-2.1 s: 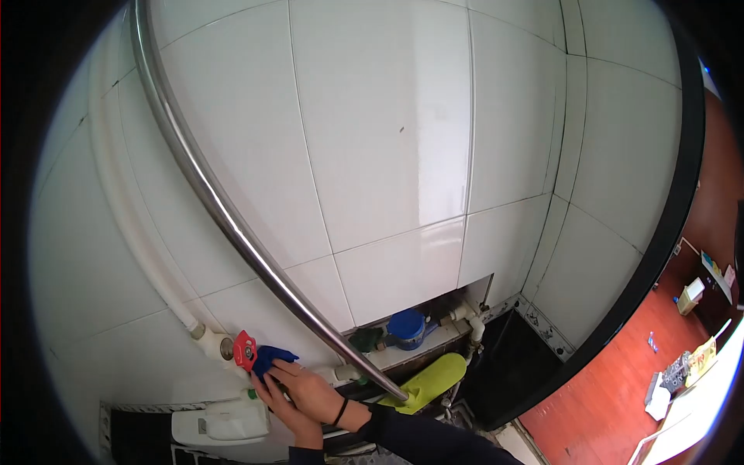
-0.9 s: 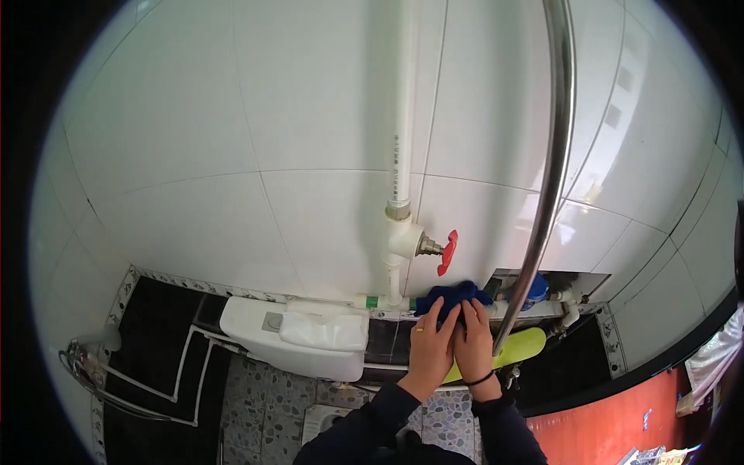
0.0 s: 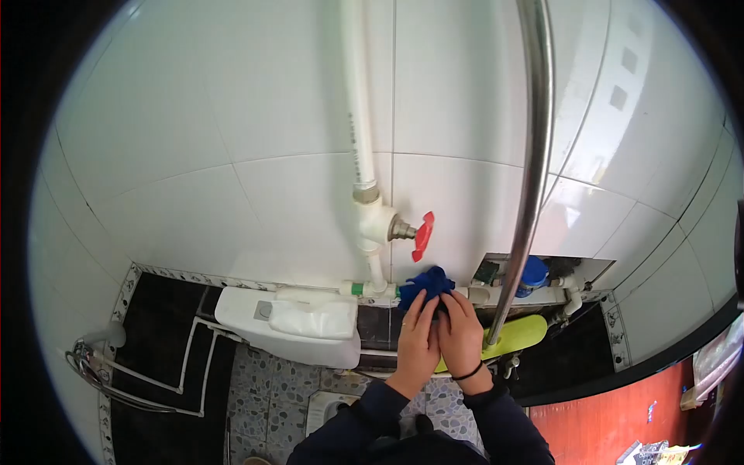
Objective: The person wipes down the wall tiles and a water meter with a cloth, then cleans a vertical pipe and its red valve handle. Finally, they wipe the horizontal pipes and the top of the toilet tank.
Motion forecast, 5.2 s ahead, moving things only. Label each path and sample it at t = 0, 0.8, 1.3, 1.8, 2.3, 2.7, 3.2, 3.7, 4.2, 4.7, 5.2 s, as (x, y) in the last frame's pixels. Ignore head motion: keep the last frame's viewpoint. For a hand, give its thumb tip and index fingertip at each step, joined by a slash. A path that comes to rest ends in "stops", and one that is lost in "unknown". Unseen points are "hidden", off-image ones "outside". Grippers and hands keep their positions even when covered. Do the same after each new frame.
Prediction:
blue cloth: (427, 286) (459, 284) (461, 287) (445, 285) (426, 288) (470, 284) (457, 285) (416, 288) (425, 286) (406, 287) (427, 294)
left hand: (434, 325)/(436, 298) (455, 319)/(463, 294) (469, 320)/(477, 296) (448, 321)/(454, 295) (430, 322)/(432, 298) (475, 322)/(483, 295) (453, 320)/(461, 295) (409, 325)/(409, 302) (428, 320)/(433, 292) (405, 322)/(407, 297) (435, 334)/(436, 309)
right hand: (445, 313)/(446, 294) (464, 315)/(471, 290) (481, 317)/(485, 292) (455, 318)/(460, 293) (441, 320)/(440, 297) (482, 318)/(487, 293) (461, 318)/(469, 291) (422, 324)/(417, 301) (436, 315)/(437, 285) (415, 314)/(412, 287) (450, 325)/(443, 301)

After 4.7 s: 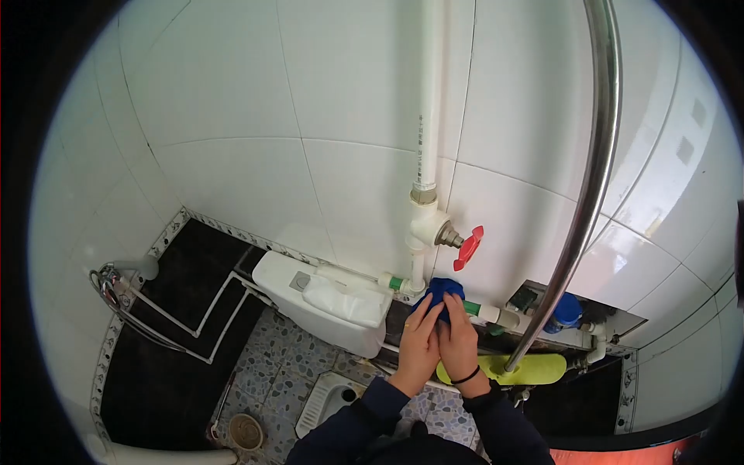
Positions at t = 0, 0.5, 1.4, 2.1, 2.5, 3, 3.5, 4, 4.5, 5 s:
blue cloth: (443, 293) (460, 305) (444, 294) (493, 306) (456, 300) (418, 309) (404, 293) (419, 293) (367, 272) (390, 281)
left hand: (432, 326)/(440, 303) (457, 345)/(464, 321) (429, 334)/(433, 310) (484, 345)/(495, 326) (442, 331)/(446, 310) (402, 333)/(395, 319) (401, 309)/(390, 294) (413, 314)/(405, 298) (371, 292)/(362, 269) (402, 310)/(407, 290)
right hand: (444, 322)/(448, 295) (474, 340)/(473, 316) (445, 332)/(438, 304) (494, 347)/(503, 318) (451, 333)/(454, 303) (420, 349)/(410, 325) (412, 335)/(405, 309) (422, 331)/(422, 304) (381, 314)/(378, 281) (398, 331)/(403, 298)

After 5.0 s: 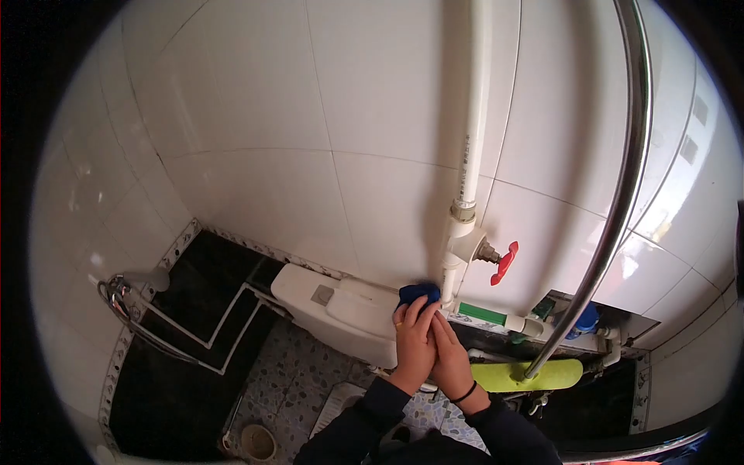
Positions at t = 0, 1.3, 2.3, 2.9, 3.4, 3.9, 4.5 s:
blue cloth: (420, 295) (422, 297) (514, 342) (504, 341) (512, 339) (515, 339) (523, 342)
left hand: (432, 323)/(437, 303) (425, 315)/(424, 294) (520, 349)/(518, 346) (510, 351)/(509, 354) (512, 351)/(512, 345) (517, 350)/(512, 338) (513, 354)/(510, 337)
right hand: (428, 344)/(434, 311) (438, 350)/(435, 321) (520, 386)/(528, 359) (503, 374)/(523, 348) (512, 360)/(538, 338) (509, 347)/(525, 333) (518, 356)/(541, 334)

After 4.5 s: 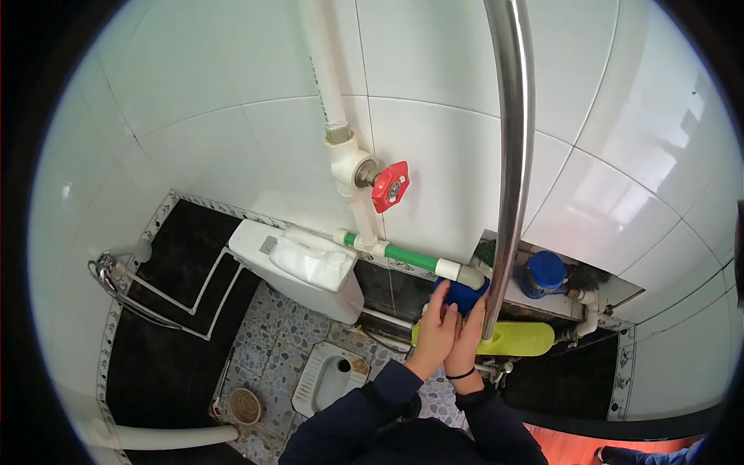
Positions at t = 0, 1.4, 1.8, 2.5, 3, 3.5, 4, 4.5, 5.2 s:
blue cloth: (464, 295) (460, 295) (459, 298) (430, 280) (435, 292) (423, 273) (435, 284) (434, 291) (432, 282)
left hand: (453, 308)/(451, 289) (457, 311)/(456, 292) (451, 318)/(449, 302) (441, 294)/(437, 273) (434, 303)/(433, 290) (434, 294)/(432, 271) (435, 301)/(435, 283) (433, 305)/(433, 289) (434, 294)/(437, 273)
right hand: (456, 310)/(484, 287) (452, 312)/(477, 291) (453, 326)/(474, 299) (439, 305)/(450, 278) (438, 315)/(443, 295) (438, 302)/(445, 277) (439, 309)/(450, 291) (438, 313)/(447, 295) (443, 299)/(452, 279)

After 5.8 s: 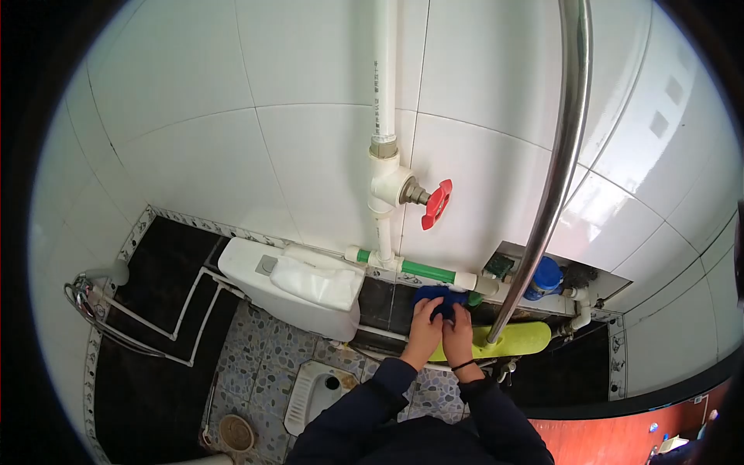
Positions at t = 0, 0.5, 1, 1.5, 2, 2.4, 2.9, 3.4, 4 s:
blue cloth: (439, 299) (437, 291) (427, 297) (419, 286) (418, 296) (410, 285) (416, 292) (402, 283) (405, 292)
left hand: (437, 314)/(439, 298) (438, 307)/(440, 288) (424, 313)/(424, 297) (424, 303)/(423, 282) (417, 311)/(416, 296) (425, 301)/(419, 280) (420, 309)/(414, 292) (418, 297)/(410, 276) (411, 307)/(405, 290)
right hand: (447, 321)/(454, 303) (448, 310)/(455, 292) (435, 320)/(439, 302) (435, 305)/(439, 287) (429, 317)/(432, 300) (433, 300)/(441, 282) (428, 314)/(433, 297) (425, 299)/(429, 282) (419, 311)/(421, 295)

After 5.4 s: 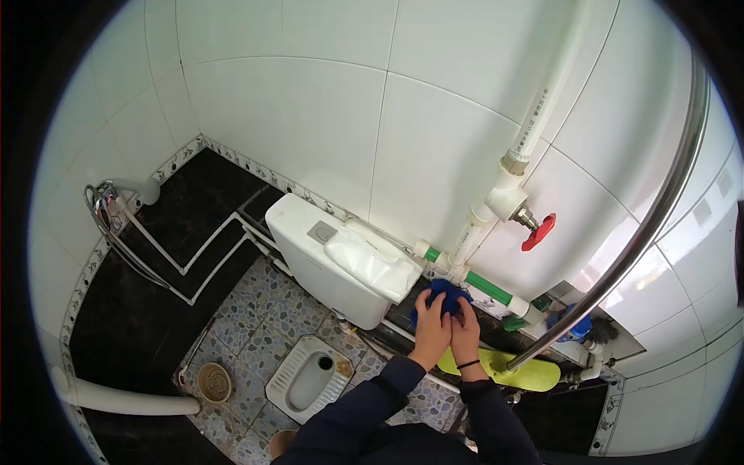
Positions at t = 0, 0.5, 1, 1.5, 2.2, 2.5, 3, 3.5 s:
blue cloth: (444, 295) (441, 284) (433, 297) (435, 279) (432, 293) (440, 285) (433, 292) (437, 297)
left hand: (446, 314)/(441, 291) (453, 307)/(451, 279) (441, 317)/(434, 290) (451, 295)/(441, 270) (443, 307)/(431, 287) (451, 304)/(443, 280) (440, 306)/(431, 287) (444, 311)/(433, 289)
right hand: (454, 318)/(459, 298) (460, 308)/(463, 287) (447, 317)/(447, 298) (455, 299)/(458, 281) (445, 312)/(447, 296) (454, 307)/(457, 290) (442, 310)/(445, 293) (446, 316)/(448, 297)

